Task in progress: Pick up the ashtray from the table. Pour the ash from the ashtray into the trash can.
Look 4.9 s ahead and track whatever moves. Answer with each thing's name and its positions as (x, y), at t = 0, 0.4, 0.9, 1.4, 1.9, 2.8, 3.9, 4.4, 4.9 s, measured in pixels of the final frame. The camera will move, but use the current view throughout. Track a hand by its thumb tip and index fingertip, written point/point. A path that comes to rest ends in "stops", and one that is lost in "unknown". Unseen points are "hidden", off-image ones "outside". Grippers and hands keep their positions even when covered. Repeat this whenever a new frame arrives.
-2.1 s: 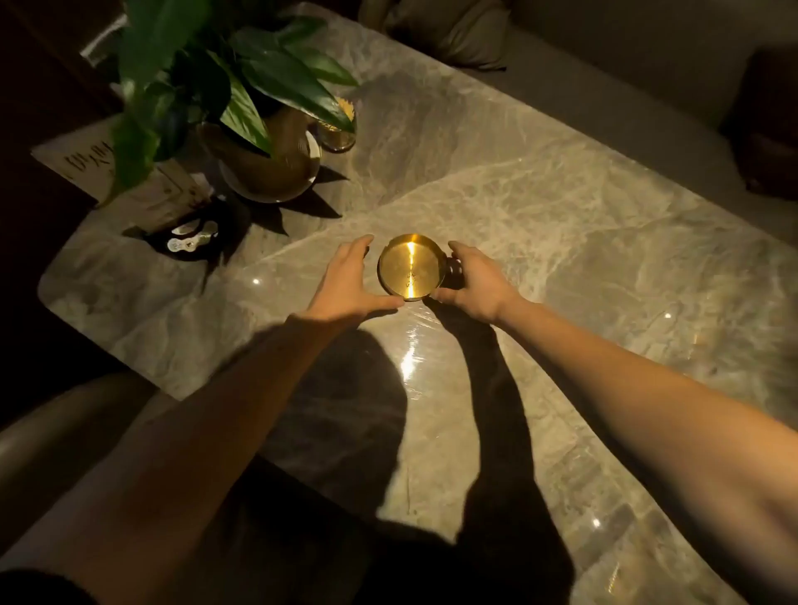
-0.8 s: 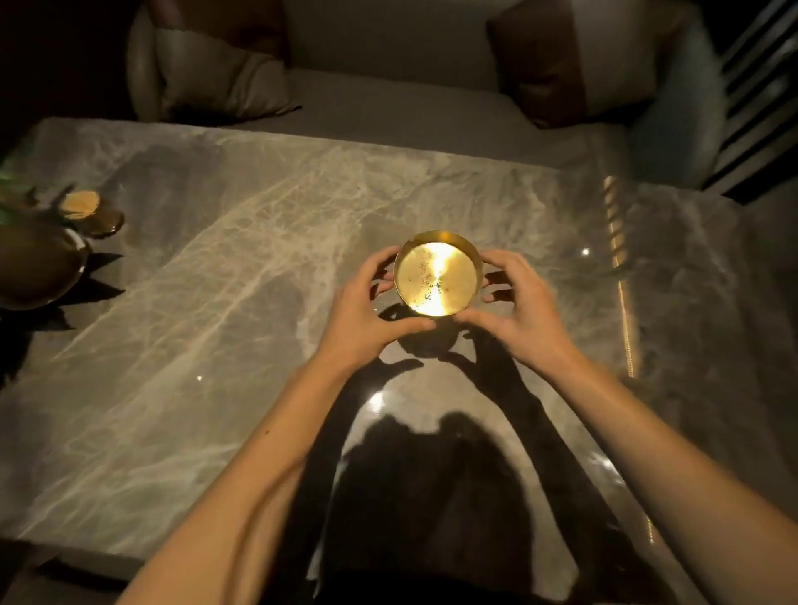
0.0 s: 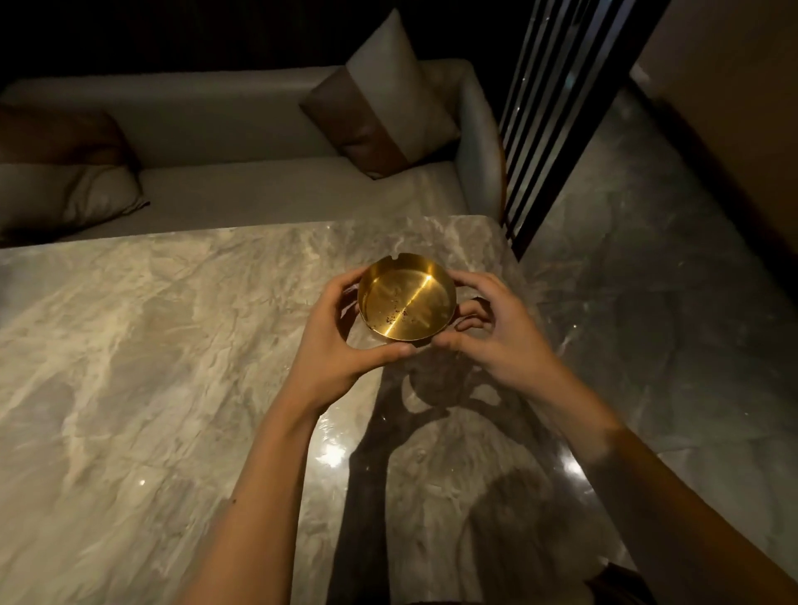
round gold metal ashtray: (407, 297) (381, 301) (490, 306) (640, 308) (599, 369) (533, 398) stops
left hand: (414, 355)/(375, 270) (376, 353)/(354, 274) (485, 348)/(456, 286) (643, 333)/(606, 297) (601, 371)/(582, 368) (522, 387)/(518, 398) (547, 413)/(519, 386) (552, 411)/(528, 389) (550, 411)/(525, 390)
right hand: (429, 343)/(441, 275) (395, 349)/(422, 279) (509, 347)/(520, 291) (660, 332)/(650, 300) (612, 375)/(607, 365) (542, 400)/(541, 396) (542, 398)/(540, 390) (543, 395)/(535, 382) (539, 401)/(531, 385)

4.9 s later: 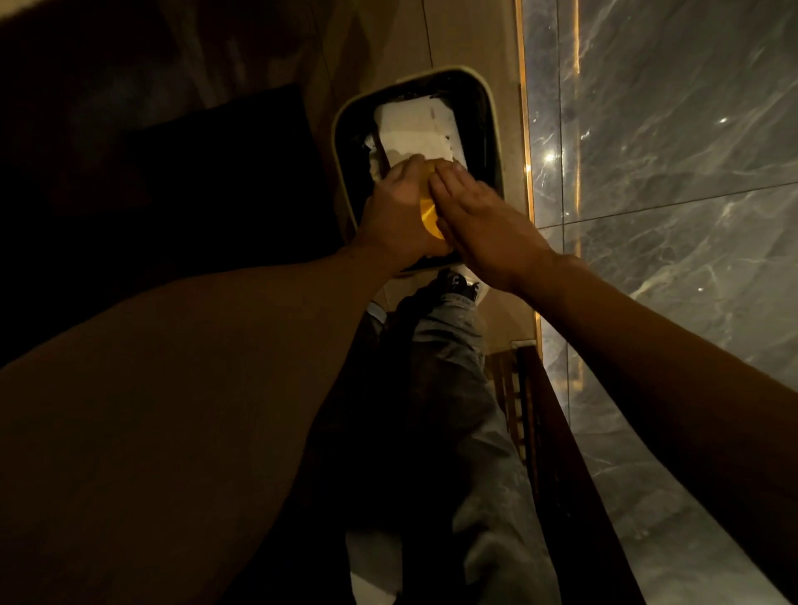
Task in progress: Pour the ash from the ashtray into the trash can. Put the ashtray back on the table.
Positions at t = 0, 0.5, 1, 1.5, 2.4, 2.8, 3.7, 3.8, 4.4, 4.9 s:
round gold metal ashtray: (435, 202) (428, 193) (433, 193) (439, 194) (437, 205) (438, 201) (449, 197) (455, 191) (551, 142) hidden
left hand: (463, 239)/(426, 172) (462, 224)/(425, 168) (458, 240)/(427, 165) (458, 246)/(432, 172) (455, 256)/(431, 175) (455, 254)/(434, 172) (472, 224)/(438, 182) (473, 201)/(446, 194) (472, 76)/(474, 66) unknown
right hand: (437, 217)/(430, 166) (435, 206)/(435, 154) (438, 221)/(430, 167) (453, 217)/(441, 163) (465, 225)/(448, 174) (462, 224)/(446, 170) (485, 188)/(470, 172) (495, 176)/(474, 174) (665, 104)/(628, 65) unknown

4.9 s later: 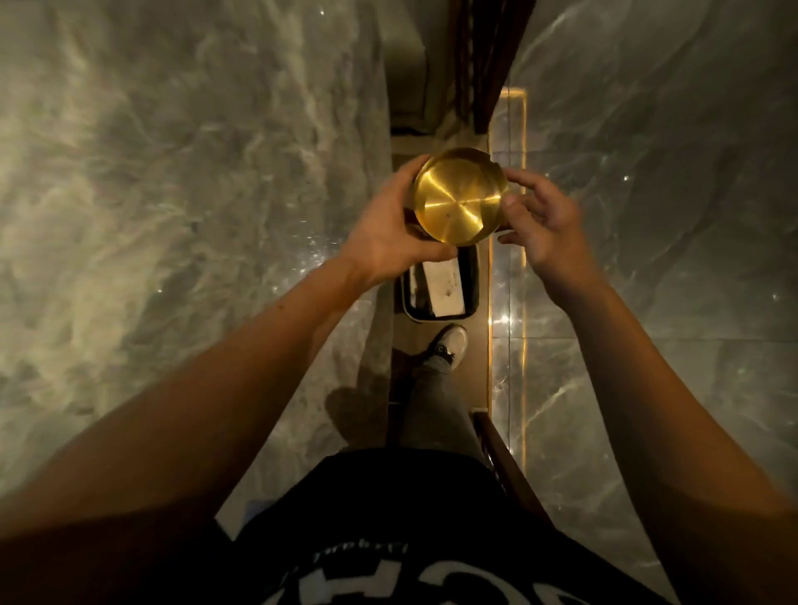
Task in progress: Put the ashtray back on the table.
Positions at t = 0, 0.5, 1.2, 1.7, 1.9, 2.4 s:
round gold metal ashtray: (459, 197) (137, 241) outside outside outside outside
left hand: (452, 257)/(427, 162) (138, 305)/(97, 206) outside outside outside outside
right hand: (498, 198)/(494, 175) (175, 298)/(198, 215) outside outside outside outside

